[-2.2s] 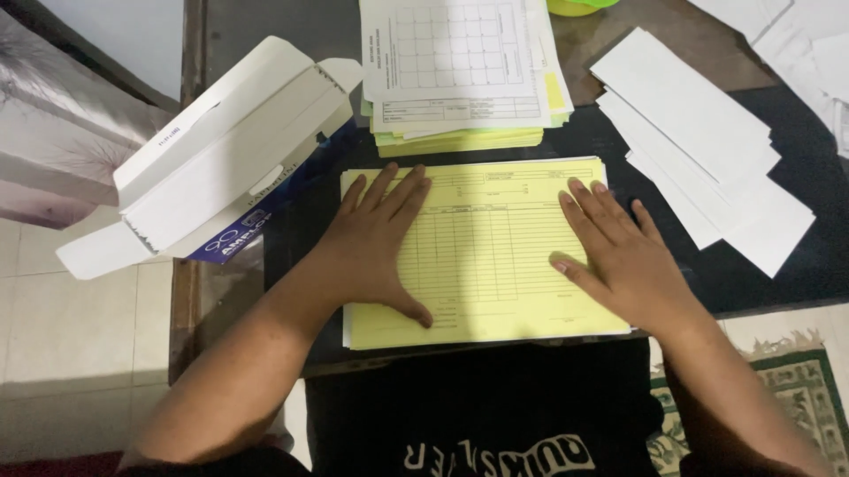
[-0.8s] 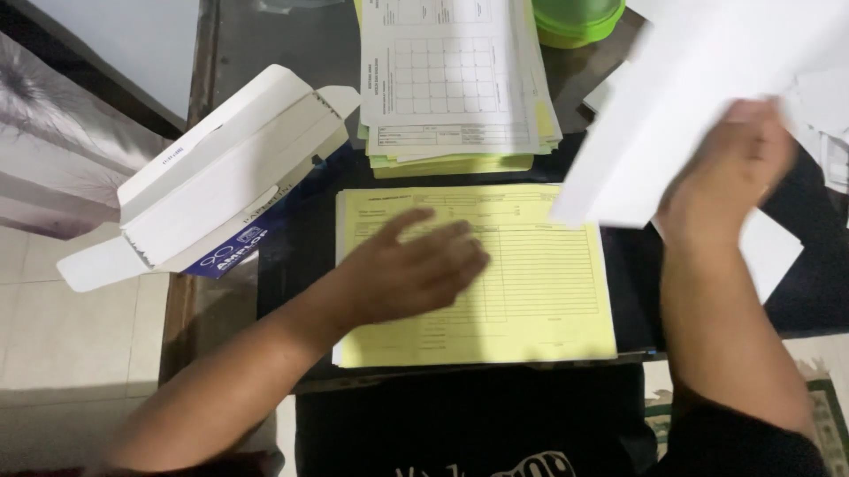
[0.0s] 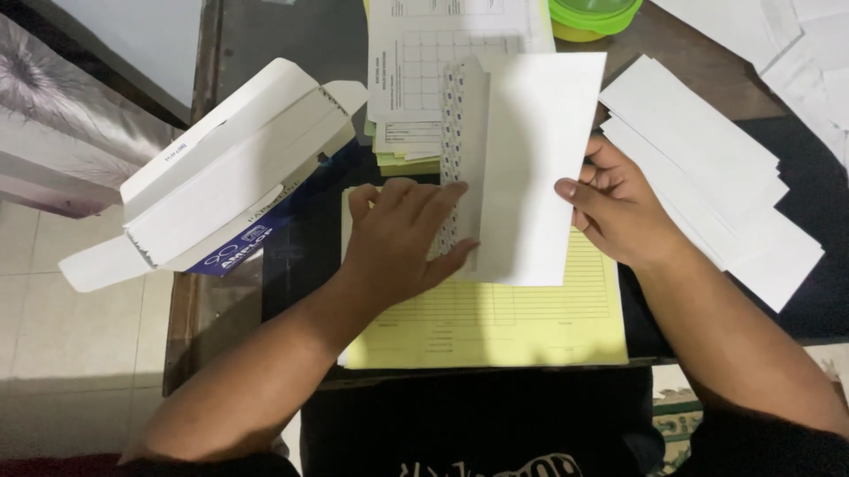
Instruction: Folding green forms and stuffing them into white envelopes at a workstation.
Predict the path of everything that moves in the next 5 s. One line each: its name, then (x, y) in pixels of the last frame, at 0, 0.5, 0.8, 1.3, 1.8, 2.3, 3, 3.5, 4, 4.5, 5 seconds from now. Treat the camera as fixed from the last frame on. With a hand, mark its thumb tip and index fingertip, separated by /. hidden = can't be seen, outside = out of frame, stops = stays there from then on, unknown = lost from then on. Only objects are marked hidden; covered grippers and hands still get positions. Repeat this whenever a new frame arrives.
white envelope: (528, 170) (498, 188) (509, 187) (599, 92) (482, 44) stops
green printed form: hidden (447, 143) (440, 176) (387, 157) (458, 164) (489, 195) (487, 201) (488, 194) (469, 174) (490, 141) (509, 124)
left hand: (475, 245)/(466, 185) (454, 228)/(436, 165) (447, 223)/(418, 172) (384, 183)/(377, 163) (419, 203)/(410, 197) (443, 214)/(459, 217) (464, 229)/(462, 223) (445, 212)/(442, 206) (382, 193)/(396, 154) (328, 134)/(335, 155) (307, 146)/(362, 140)
right hand: (573, 187)/(568, 161) (532, 211)/(520, 175) (535, 223)/(526, 182) (632, 123)/(664, 114) (577, 148)/(574, 129) (517, 246)/(492, 188) (525, 257)/(482, 211) (529, 228)/(528, 207) (560, 185)/(546, 141) (672, 105)/(670, 122) (672, 101)/(663, 110)

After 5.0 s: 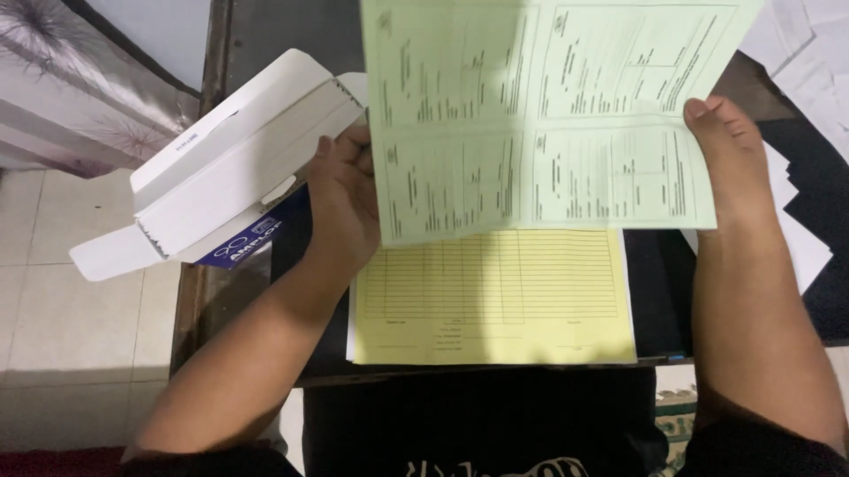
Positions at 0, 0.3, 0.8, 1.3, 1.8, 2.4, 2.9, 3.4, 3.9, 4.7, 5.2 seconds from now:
green printed form: (528, 123) (537, 81) (517, 146) (504, 146) (535, 220) (494, 276) (493, 276) (486, 273) stops
left hand: (325, 142)/(380, 137) (415, 165)/(420, 142) (425, 171)/(422, 153) (441, 200)/(421, 166) (462, 292)/(440, 291) (468, 284)/(478, 217) (469, 283)/(478, 213) (459, 276)/(461, 197) (466, 273)/(456, 183) (463, 278)/(459, 193) (455, 289)/(434, 193)
right hand: (691, 103)/(682, 112) (629, 151)/(628, 162) (653, 260)/(565, 235) (591, 227)/(567, 170) (660, 198)/(635, 147) (605, 233)/(570, 175) (520, 280)/(500, 226) (504, 279)/(492, 211) (522, 236)/(526, 178) (494, 286)/(483, 215) (526, 290)/(525, 202)

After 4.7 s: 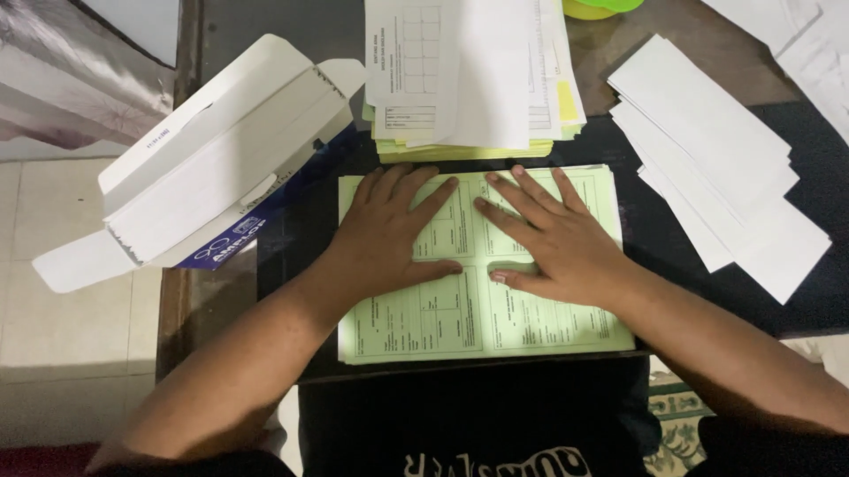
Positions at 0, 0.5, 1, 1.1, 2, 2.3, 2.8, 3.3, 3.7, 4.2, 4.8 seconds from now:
left hand: (457, 272)/(453, 183) (450, 283)/(427, 184) (533, 304)/(533, 208) (504, 295)/(497, 201) (403, 345)/(403, 194) (405, 341)/(402, 194) (401, 345)/(403, 193) (436, 350)/(404, 225) (603, 343)/(560, 248) (495, 304)/(447, 229) (447, 291)/(408, 225)
right hand: (490, 279)/(478, 207) (523, 283)/(521, 191) (523, 294)/(528, 190) (524, 295)/(529, 187) (495, 297)/(475, 210) (411, 339)/(392, 262) (514, 320)/(520, 251) (561, 308)/(570, 244) (562, 307)/(569, 246) (562, 311)/(572, 244) (561, 297)/(562, 244)

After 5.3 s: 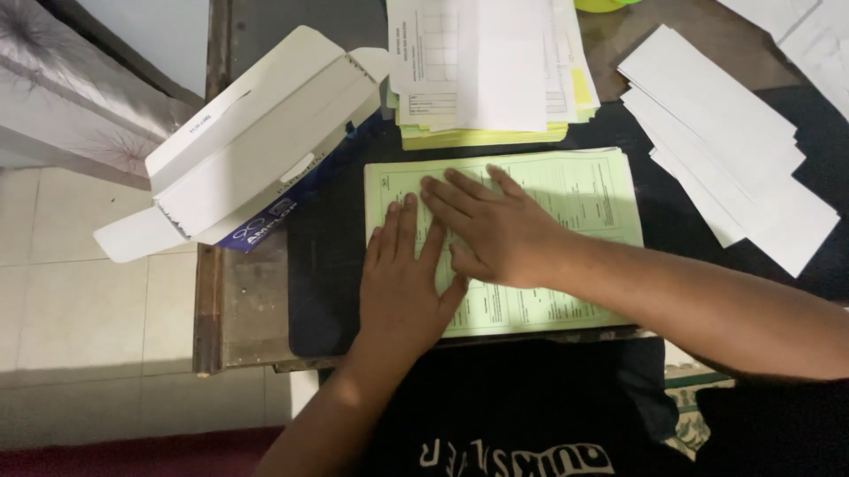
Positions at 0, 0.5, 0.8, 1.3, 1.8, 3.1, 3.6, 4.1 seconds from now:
left hand: (467, 269)/(441, 217) (475, 268)/(439, 209) (474, 270)/(435, 208) (596, 292)/(590, 224) (496, 263)/(449, 203) (479, 264)/(431, 202) (397, 237)/(336, 206) (576, 292)/(549, 224)
right hand: (456, 247)/(424, 197) (491, 243)/(498, 175) (565, 220)/(581, 162) (584, 217)/(593, 159) (582, 217)/(593, 164) (545, 251)/(569, 197) (584, 251)/(605, 198) (583, 250)/(606, 195)

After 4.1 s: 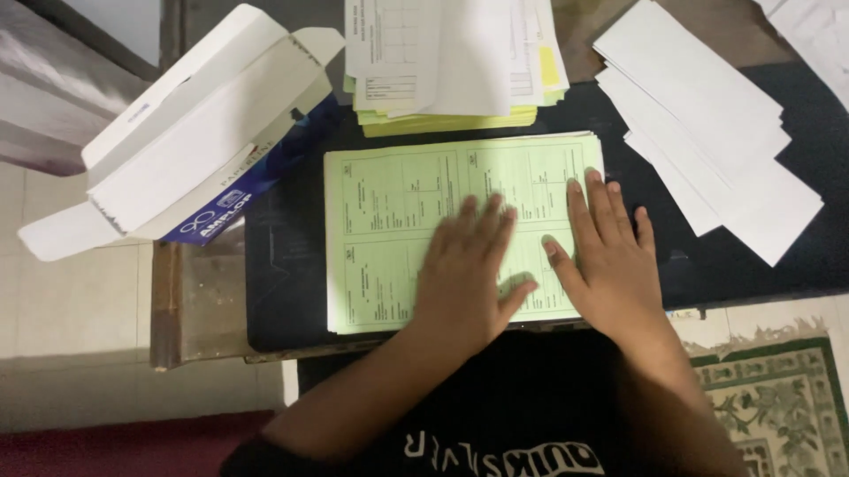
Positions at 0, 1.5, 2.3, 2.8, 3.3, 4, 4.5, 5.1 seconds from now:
left hand: (535, 285)/(510, 215) (469, 261)/(436, 199) (341, 252)/(308, 203) (469, 247)/(468, 199) (408, 245)/(381, 196) (475, 246)/(472, 197) (400, 244)/(382, 198) (470, 256)/(464, 205)
right hand: (544, 242)/(571, 184) (542, 246)/(570, 189) (560, 244)/(583, 192) (481, 253)/(475, 200) (528, 237)/(556, 187) (482, 247)/(482, 197) (531, 236)/(556, 187) (510, 254)/(502, 203)

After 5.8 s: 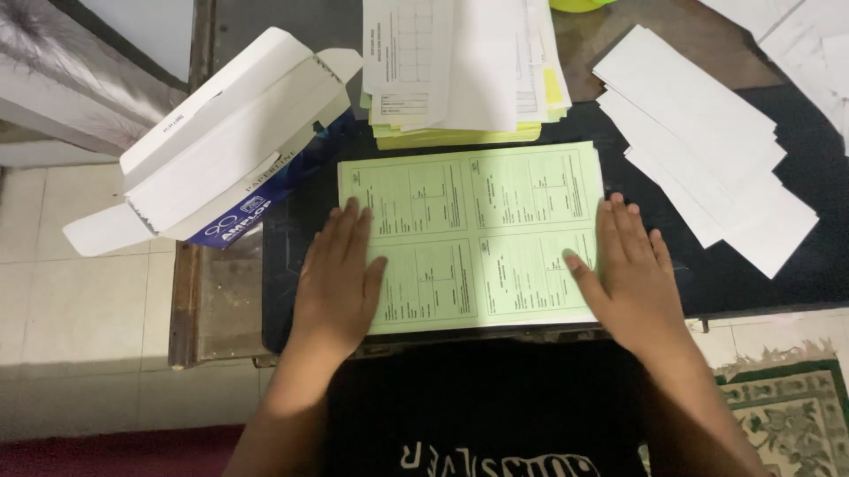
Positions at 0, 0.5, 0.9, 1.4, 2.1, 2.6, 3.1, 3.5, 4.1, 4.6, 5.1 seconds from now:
white envelope: (474, 62) (474, 62) (474, 62) (477, 68) (422, 113) (490, 22) (457, 89) (481, 105) (547, 8) (255, 10) (118, 119)
left hand: (381, 258)/(368, 212) (381, 267)/(362, 213) (446, 235)/(444, 181) (421, 143)/(414, 101) (427, 180)/(423, 147) (419, 154)/(422, 136) (417, 163)/(404, 154) (272, 92)/(279, 72) (288, 136)/(265, 119) (349, 172)/(291, 146) (360, 189)/(291, 148)
right hand: (564, 256)/(601, 209) (564, 280)/(586, 229) (549, 200)/(536, 143) (535, 126)/(514, 120) (519, 166)/(560, 34) (545, 75)/outside (521, 128)/(577, 93) (559, 87)/(556, 80) outside outside (236, 67)/(217, 53)

